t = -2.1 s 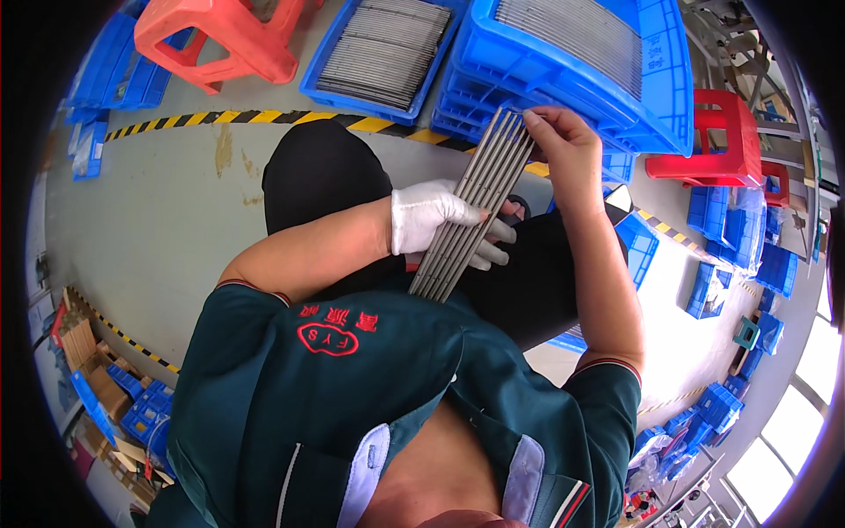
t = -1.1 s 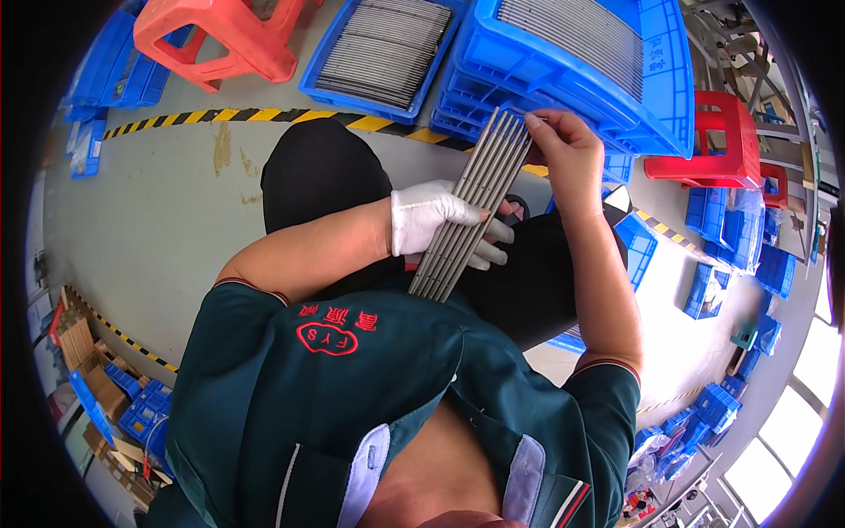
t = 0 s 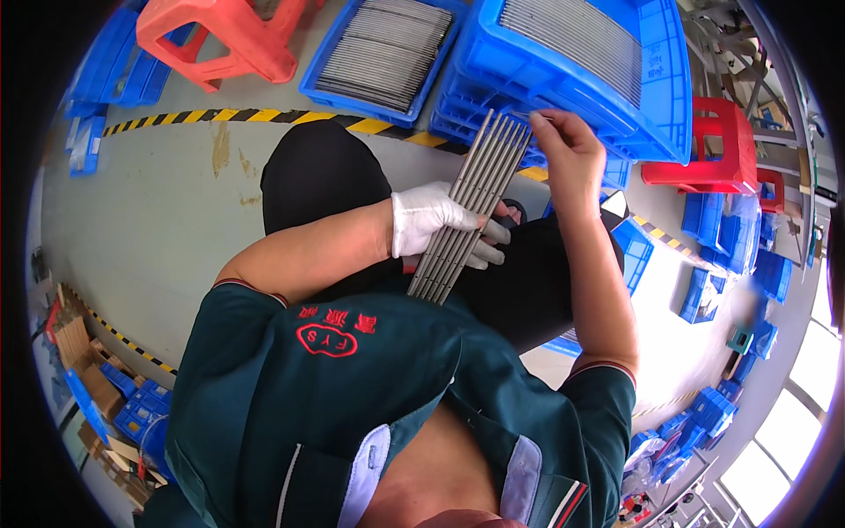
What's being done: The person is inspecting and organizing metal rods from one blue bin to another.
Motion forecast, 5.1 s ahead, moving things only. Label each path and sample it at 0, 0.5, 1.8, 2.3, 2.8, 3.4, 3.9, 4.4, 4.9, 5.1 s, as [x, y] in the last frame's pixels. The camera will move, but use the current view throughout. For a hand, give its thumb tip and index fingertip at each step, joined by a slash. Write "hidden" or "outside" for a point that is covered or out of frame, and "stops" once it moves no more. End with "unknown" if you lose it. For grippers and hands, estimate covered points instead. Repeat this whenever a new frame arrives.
bunch of metal rods: [470, 209] [459, 189] stops
thin metal pin: [523, 114] [498, 164] [479, 166] [477, 162] [467, 165] [472, 163] [462, 165] stops
left hand: [489, 218]/[502, 214] [482, 193]/[493, 180] [484, 196]/[490, 183] [486, 196]/[493, 186] [482, 198]/[488, 186] [487, 195]/[494, 182] stops
right hand: [536, 118]/[535, 117] [512, 170]/[515, 162] [495, 171]/[499, 167] [492, 165]/[497, 161] [483, 168]/[487, 164] [487, 167]/[493, 161] [484, 171]/[484, 165] stops

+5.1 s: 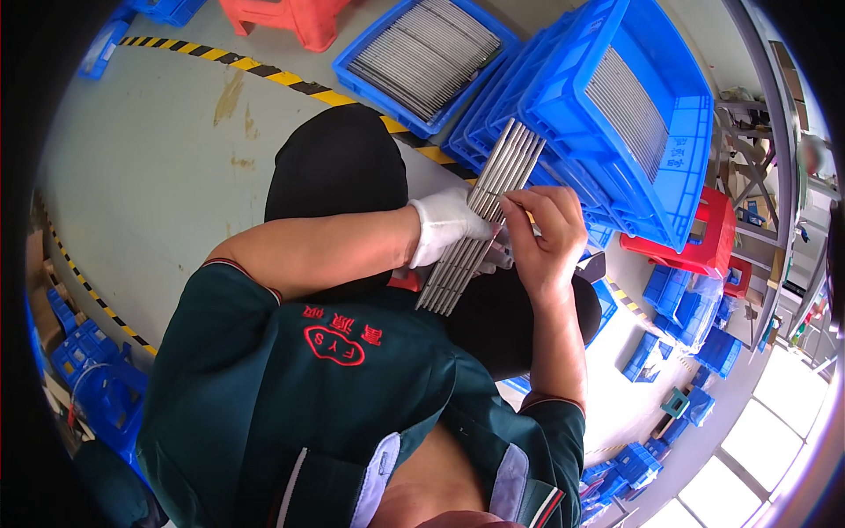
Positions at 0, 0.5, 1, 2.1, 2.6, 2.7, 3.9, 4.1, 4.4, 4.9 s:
bunch of metal rods: [479, 218] [475, 219] [475, 221] [475, 184] stops
thin metal pin: [494, 194] [476, 193] [485, 194] [510, 199] [492, 197] [490, 197] [478, 193] stops
left hand: [504, 232]/[511, 223] [493, 236]/[498, 225] [496, 233]/[505, 223] [490, 159]/[506, 176] [475, 148]/[498, 169] [477, 149]/[498, 169] [485, 161]/[497, 169] stops
right hand: [508, 205]/[515, 198] [497, 207]/[495, 200] [502, 202]/[507, 198] [526, 208]/[531, 204] [507, 205]/[514, 202] [505, 206]/[511, 202] [493, 202]/[499, 197] [494, 201]/[499, 196] [483, 202]/[486, 197] [491, 199]/[495, 194]

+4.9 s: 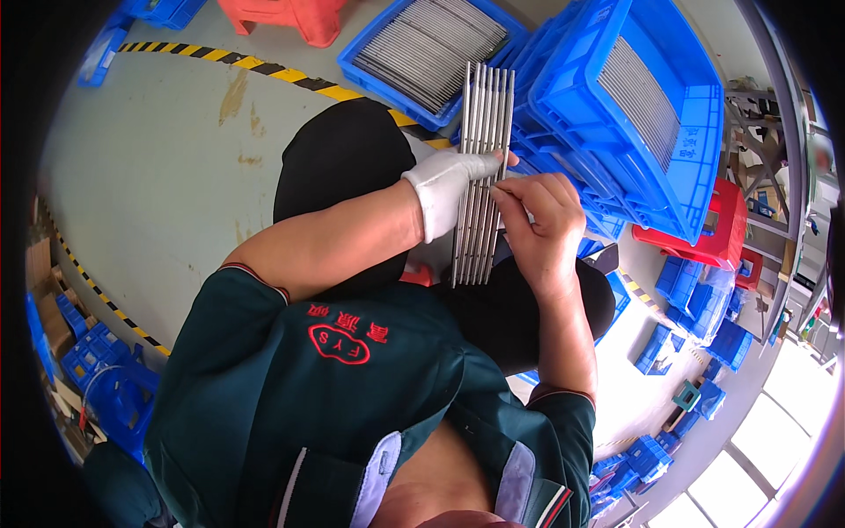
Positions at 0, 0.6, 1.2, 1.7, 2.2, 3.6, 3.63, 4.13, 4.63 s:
bunch of metal rods: [482, 176] [484, 176] [485, 177] [486, 177] [487, 178] [466, 148] stops
thin metal pin: [485, 187] [484, 188] [477, 187] [478, 188] [477, 189] [505, 198] [505, 197] [496, 194] [492, 198]
left hand: [497, 153]/[512, 162] [497, 153]/[514, 162] [491, 143]/[517, 162] [488, 143]/[514, 162] [495, 148]/[517, 161] [489, 130]/[501, 124] [489, 130]/[501, 124] [486, 132]/[496, 125] [487, 136]/[494, 127]
right hand: [504, 193]/[509, 188] [503, 194]/[507, 187] [498, 191]/[503, 182] [494, 197]/[502, 187] [496, 200]/[500, 192] [518, 205]/[526, 202] [518, 206]/[526, 201] [512, 204]/[518, 198] [509, 206]/[515, 202]

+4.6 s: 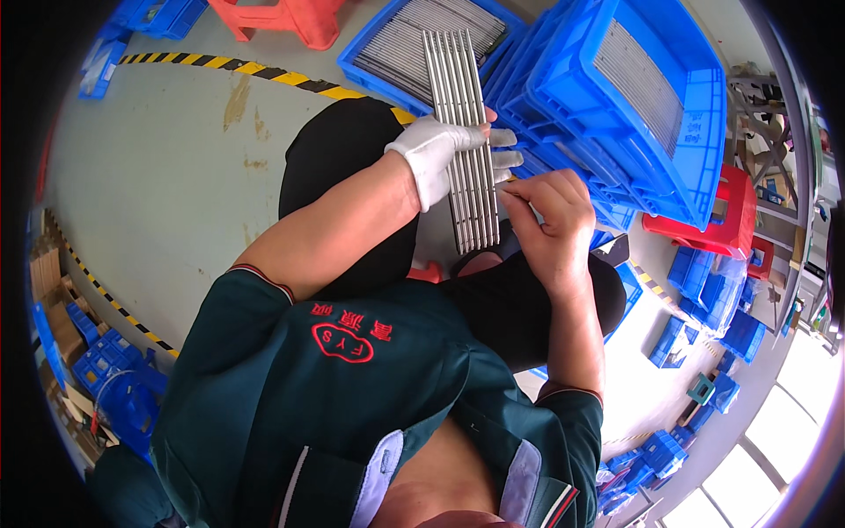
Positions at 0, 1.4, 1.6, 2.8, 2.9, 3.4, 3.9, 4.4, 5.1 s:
thin metal pin: [494, 189] [476, 190] [472, 195] [482, 188] [476, 188] [477, 189] [484, 188] [466, 191] [463, 190]
right hand: [512, 197]/[517, 192] [496, 198]/[497, 191] [496, 199]/[496, 193] [501, 194]/[503, 188] [496, 195]/[500, 189] [496, 194]/[500, 186] [499, 196]/[502, 187] [484, 196]/[487, 188] [481, 197]/[485, 187]

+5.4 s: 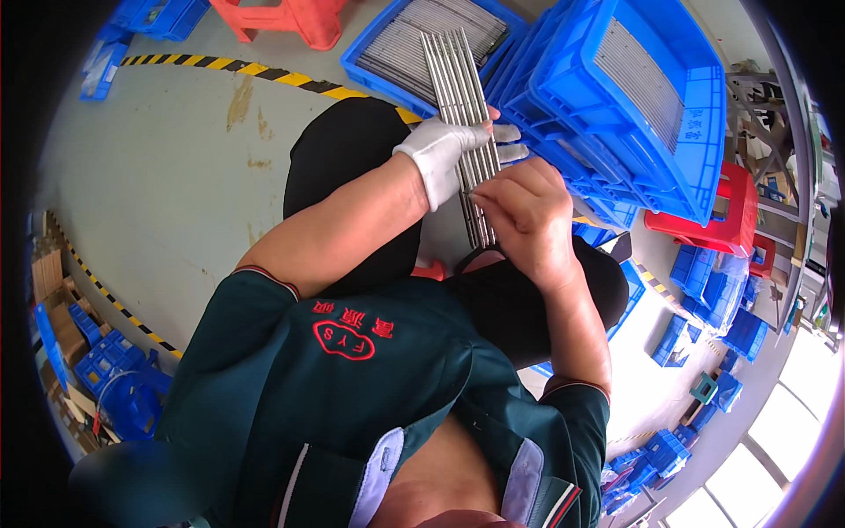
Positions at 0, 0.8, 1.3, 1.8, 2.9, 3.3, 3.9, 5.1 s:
bunch of metal rods: [467, 139] [457, 125] [736, 42] [628, 20] [618, 37] [608, 35] [618, 38] hidden
thin metal pin: [467, 194] [520, 184] hidden hidden hidden hidden hidden [556, 253]
left hand: [491, 126]/[497, 114] [481, 84]/[471, 103] [759, 78]/[735, 63] [641, 38]/[632, 24] [648, 73]/[647, 45] [638, 40]/[636, 37] [651, 75]/[643, 45] outside
right hand: [487, 198]/[489, 189] [529, 198]/[536, 196] [537, 244]/[546, 243] [560, 271]/[571, 268] [562, 272]/[573, 269] [558, 276]/[568, 270] [559, 279]/[571, 274] [566, 258]/[573, 257]

